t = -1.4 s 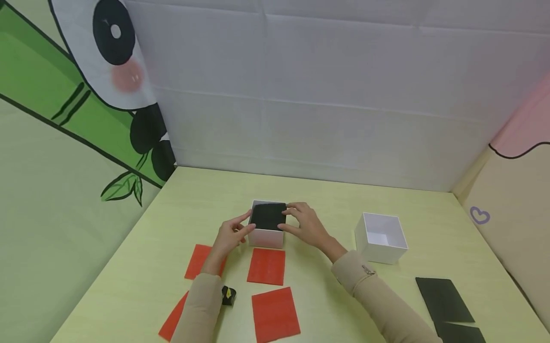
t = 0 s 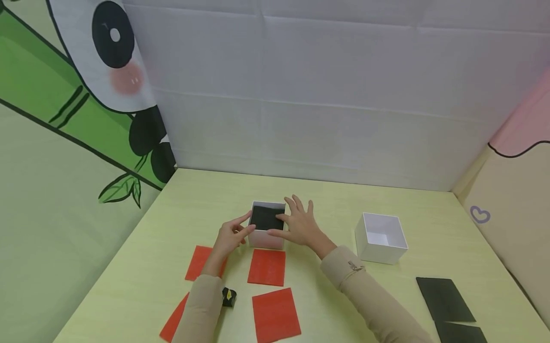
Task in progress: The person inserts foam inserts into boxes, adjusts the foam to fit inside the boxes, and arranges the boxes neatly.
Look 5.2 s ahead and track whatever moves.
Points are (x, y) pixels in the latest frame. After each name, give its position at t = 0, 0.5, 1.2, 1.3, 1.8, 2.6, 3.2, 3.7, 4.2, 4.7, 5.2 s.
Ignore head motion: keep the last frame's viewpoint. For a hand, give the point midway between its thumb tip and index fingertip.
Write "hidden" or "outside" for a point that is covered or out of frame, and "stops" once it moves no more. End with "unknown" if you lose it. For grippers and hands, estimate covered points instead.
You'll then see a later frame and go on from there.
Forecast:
right hand: (266, 223) (253, 229) (248, 231) (248, 231) (252, 230) (267, 238) (284, 244) (299, 257) (314, 268) (334, 279) (357, 287)

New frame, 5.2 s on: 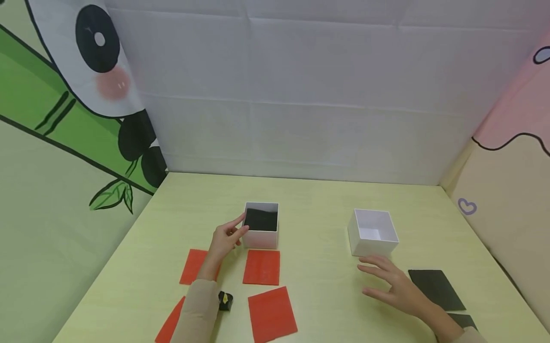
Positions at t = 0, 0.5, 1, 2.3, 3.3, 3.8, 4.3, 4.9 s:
black foam square: (437, 290) (437, 290) (437, 290) (437, 290) (434, 288) (433, 286) (431, 283) (420, 281)
right hand: (351, 279) (372, 282) (389, 285) (421, 289) (421, 288) (423, 285) (421, 275) (413, 270)

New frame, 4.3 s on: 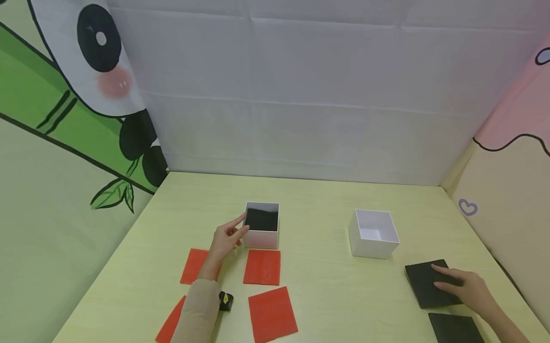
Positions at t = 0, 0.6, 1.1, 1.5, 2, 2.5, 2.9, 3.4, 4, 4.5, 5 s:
black foam square: (431, 284) (421, 282) (401, 279) (386, 276) (365, 270) (342, 258) (328, 249) (316, 235) (297, 229) (281, 222) (270, 211)
right hand: (421, 276) (414, 270) (395, 269) (381, 270) (363, 265) (340, 253) (328, 245) (316, 231) (299, 225) (283, 217) (272, 206)

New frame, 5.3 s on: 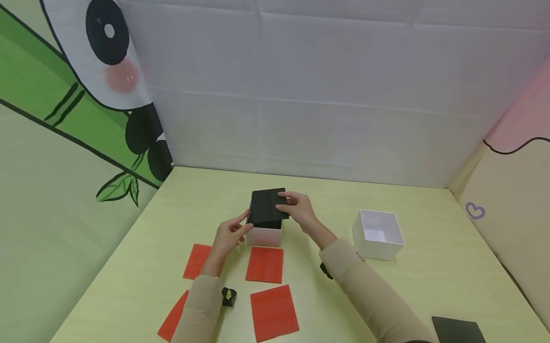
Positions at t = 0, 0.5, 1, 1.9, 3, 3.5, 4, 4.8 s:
right hand: (270, 200) (263, 201) (266, 203) (255, 214) (255, 224) (258, 231) (258, 231) (271, 227)

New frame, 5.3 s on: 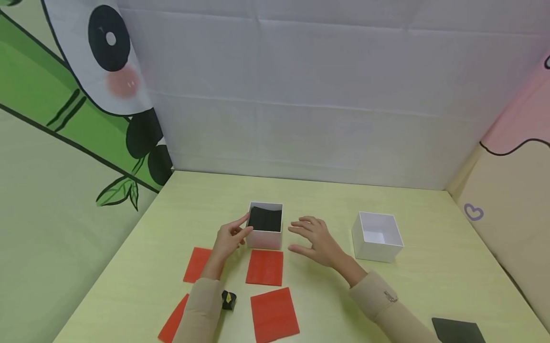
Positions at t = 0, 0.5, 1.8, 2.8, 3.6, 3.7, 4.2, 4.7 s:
right hand: (280, 237) (290, 247) (320, 279) (360, 293) (395, 311) (399, 313) (419, 324) (434, 338)

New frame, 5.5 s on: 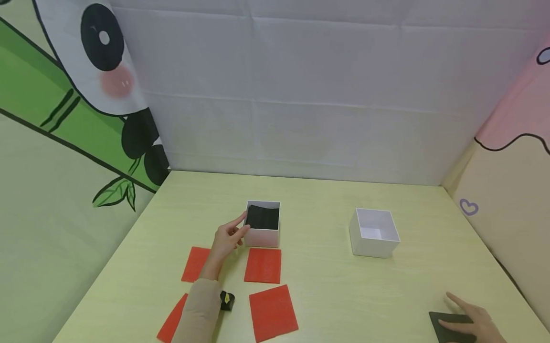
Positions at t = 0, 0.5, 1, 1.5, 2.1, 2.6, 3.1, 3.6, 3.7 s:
black foam square: (453, 330) (454, 330) (449, 330) (441, 327) (403, 315) (389, 304) (375, 299) (364, 291) (361, 289)
right hand: (432, 332) (436, 333) (436, 328) (429, 312) (398, 301) (383, 292) (366, 286) (354, 278) (353, 276)

